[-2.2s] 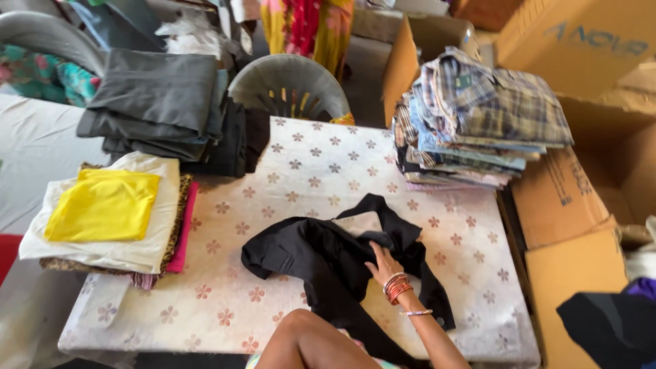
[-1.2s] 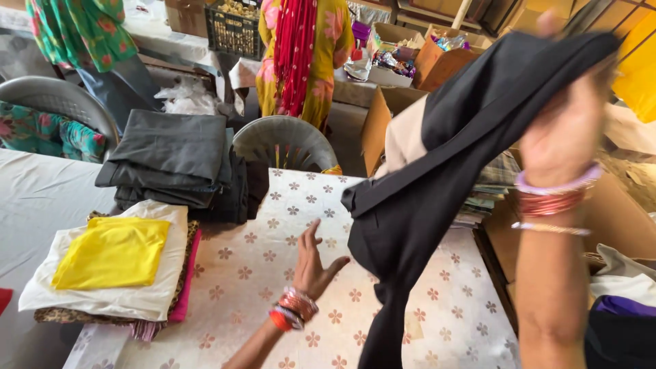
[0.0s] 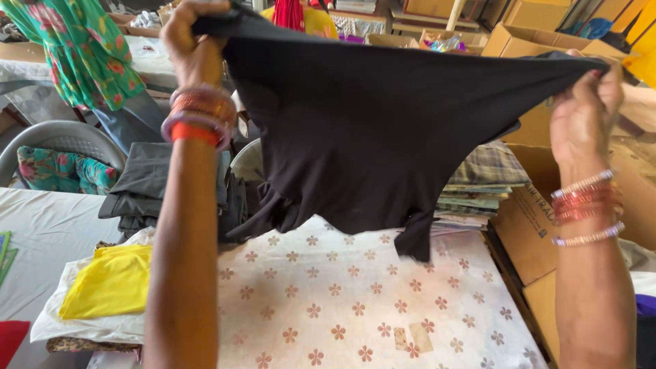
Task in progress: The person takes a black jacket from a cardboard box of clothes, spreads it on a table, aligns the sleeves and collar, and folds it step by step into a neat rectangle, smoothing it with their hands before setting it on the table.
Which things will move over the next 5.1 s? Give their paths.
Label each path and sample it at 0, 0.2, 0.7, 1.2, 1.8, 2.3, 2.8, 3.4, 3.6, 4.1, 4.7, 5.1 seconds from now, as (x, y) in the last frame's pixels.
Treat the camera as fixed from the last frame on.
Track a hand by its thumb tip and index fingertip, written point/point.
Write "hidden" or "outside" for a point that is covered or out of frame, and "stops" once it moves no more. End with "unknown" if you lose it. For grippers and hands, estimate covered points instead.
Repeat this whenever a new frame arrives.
black jacket with beige lining: (364, 133) (357, 191) (336, 328) (335, 328) (332, 302) (344, 317) (336, 332) (338, 357) outside outside outside (348, 325)
left hand: (222, 37)/(214, 17) (216, 162)/(226, 144) outside (275, 304)/(284, 295) (288, 266)/(287, 242) (304, 281)/(310, 277) (261, 342)/(257, 335) (182, 352)/(186, 348) (186, 361)/(186, 355) (282, 349)/(292, 322) (296, 344)/(303, 336) (282, 271)/(284, 261)
right hand: (584, 72)/(587, 70) (546, 193)/(542, 186) outside (390, 304)/(386, 296) (381, 291)/(372, 249) (384, 291)/(381, 257) (389, 326)/(392, 302) (454, 341)/(461, 334) (440, 353)/(447, 343) outside/(438, 349) outside/(425, 354) (458, 305)/(455, 293)

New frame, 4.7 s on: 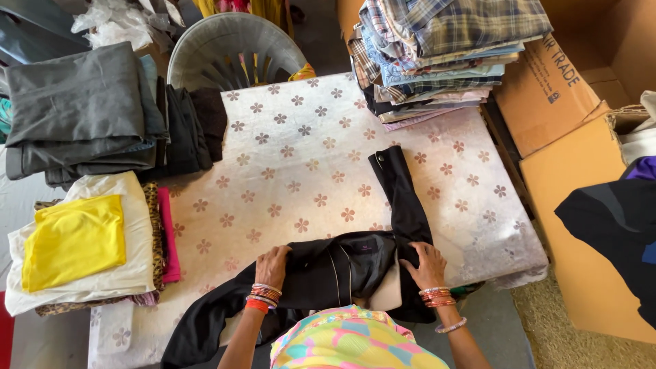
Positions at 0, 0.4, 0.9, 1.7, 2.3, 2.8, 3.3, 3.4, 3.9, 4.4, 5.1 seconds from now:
black jacket with beige lining: (328, 279) (324, 236) (370, 41) (436, 121) (447, 105) (413, 147) (341, 150) (326, 157) (335, 192) (339, 206) (352, 153)
left hand: (283, 256)/(289, 248) (237, 198)/(236, 187) outside (270, 155)/(332, 160) (260, 127)/(287, 113) (225, 153)/(224, 105) (182, 110)/(159, 85) (164, 91)/(177, 66) (193, 161)/(154, 123) (260, 197)/(227, 148) (278, 127)/(229, 45)
right hand: (403, 260)/(412, 242) (442, 196)/(438, 185) outside outside outside outside (604, 2)/outside (552, 34)/(514, 16) (481, 174)/(477, 148) (434, 139)/(475, 99) (499, 50)/(556, 62)

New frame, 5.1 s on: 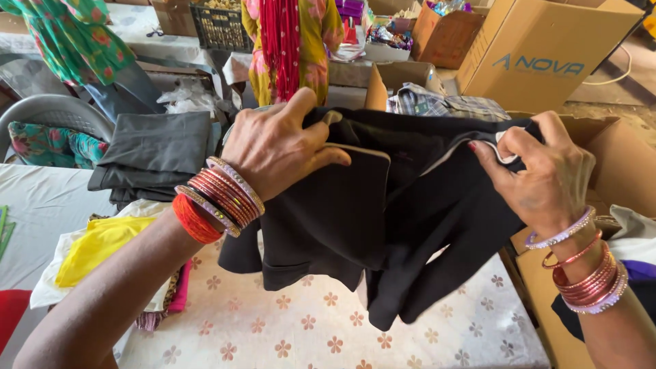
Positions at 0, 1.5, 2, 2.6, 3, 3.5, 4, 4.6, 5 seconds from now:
black jacket with beige lining: (379, 205) (509, 283) (330, 277) (333, 288) (326, 283) (324, 301) stops
left hand: (345, 168)/(328, 124) (480, 264)/(455, 258) (237, 337)/(231, 337) (264, 341)/(271, 348) (254, 331)/(249, 319) (238, 363)/(205, 338) (299, 308)/(302, 281) (299, 301)/(306, 284) (378, 334)/(385, 330)
right hand: (475, 147)/(508, 156) (523, 163)/(524, 148) (257, 225)/(250, 216) (426, 320)/(442, 324) (408, 322)/(414, 329) (418, 333)/(427, 331) (389, 293)/(389, 283) (380, 328)/(381, 328) (401, 275)/(387, 264)

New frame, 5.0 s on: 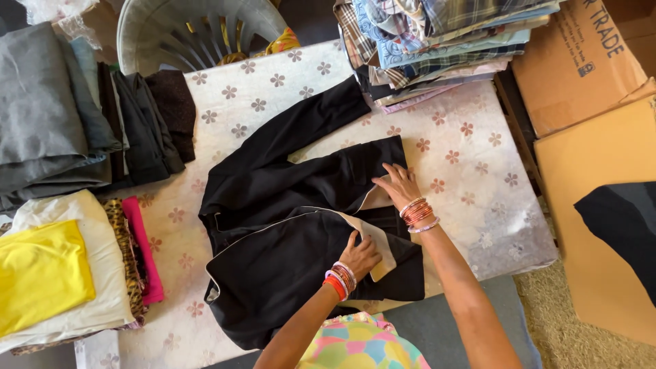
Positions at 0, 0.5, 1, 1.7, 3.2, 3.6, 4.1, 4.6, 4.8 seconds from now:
left hand: (372, 259)/(380, 253) (375, 245)/(381, 237) (351, 226)/(350, 201) (239, 256)/(228, 246) (266, 299)/(268, 294) (271, 299)/(277, 291) (298, 226)/(296, 212) (293, 255)/(301, 240) (288, 255)/(296, 237)
right hand: (394, 189)/(378, 179) (412, 235)/(401, 231) (420, 221)/(421, 212) (362, 205)/(370, 184) (342, 221)/(337, 221) (343, 220)/(338, 217) (349, 228)/(338, 222) (351, 229)/(343, 221) (338, 226)/(332, 219)

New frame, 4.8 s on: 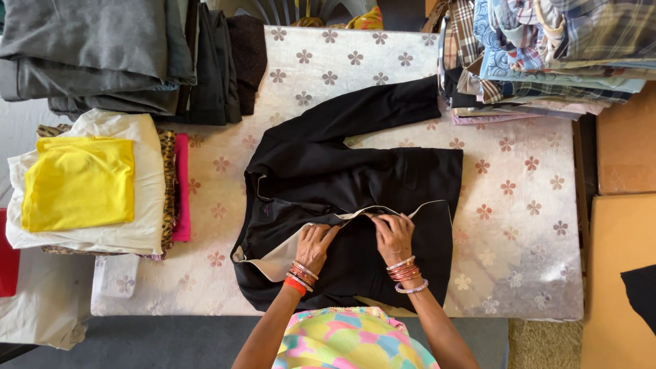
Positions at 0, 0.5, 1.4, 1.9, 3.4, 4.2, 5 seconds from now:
left hand: (323, 239)/(336, 224) (321, 237)/(330, 222) (324, 231)/(316, 205) (340, 267)/(334, 240) (302, 257)/(308, 244) (350, 204)/(342, 208) (358, 210)/(349, 217)
right hand: (378, 225)/(375, 217) (352, 224)/(347, 212) (342, 223)/(340, 216) (362, 240)/(356, 234) (372, 232)/(365, 231) (373, 222)/(369, 219) (373, 220)/(370, 217)

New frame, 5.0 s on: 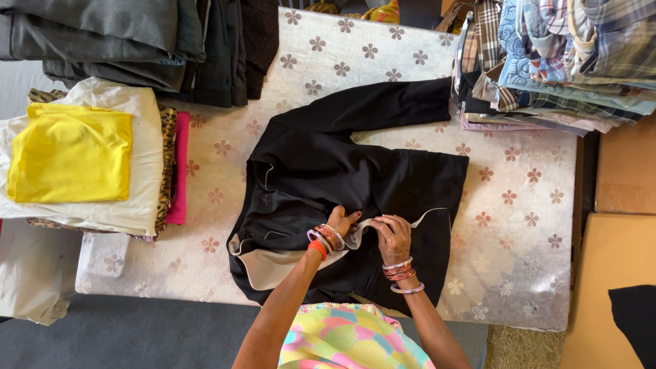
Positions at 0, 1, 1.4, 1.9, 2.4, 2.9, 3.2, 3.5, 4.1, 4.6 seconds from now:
left hand: (360, 211)/(350, 217) (357, 214)/(348, 216) (355, 213)/(346, 216) (356, 214)/(347, 216) (361, 220)/(349, 222) (386, 223)/(395, 219) (386, 226)/(392, 222) (386, 227)/(390, 223) (385, 225)/(384, 223) (382, 212)/(382, 214)
right hand: (376, 224)/(374, 221) (389, 254)/(386, 240) (388, 254)/(388, 239) (386, 239)/(397, 228) (397, 231)/(397, 225) (399, 237)/(399, 237) (398, 238)/(400, 240) (398, 236)/(400, 236) (397, 233)/(398, 228) (395, 217)/(395, 214)

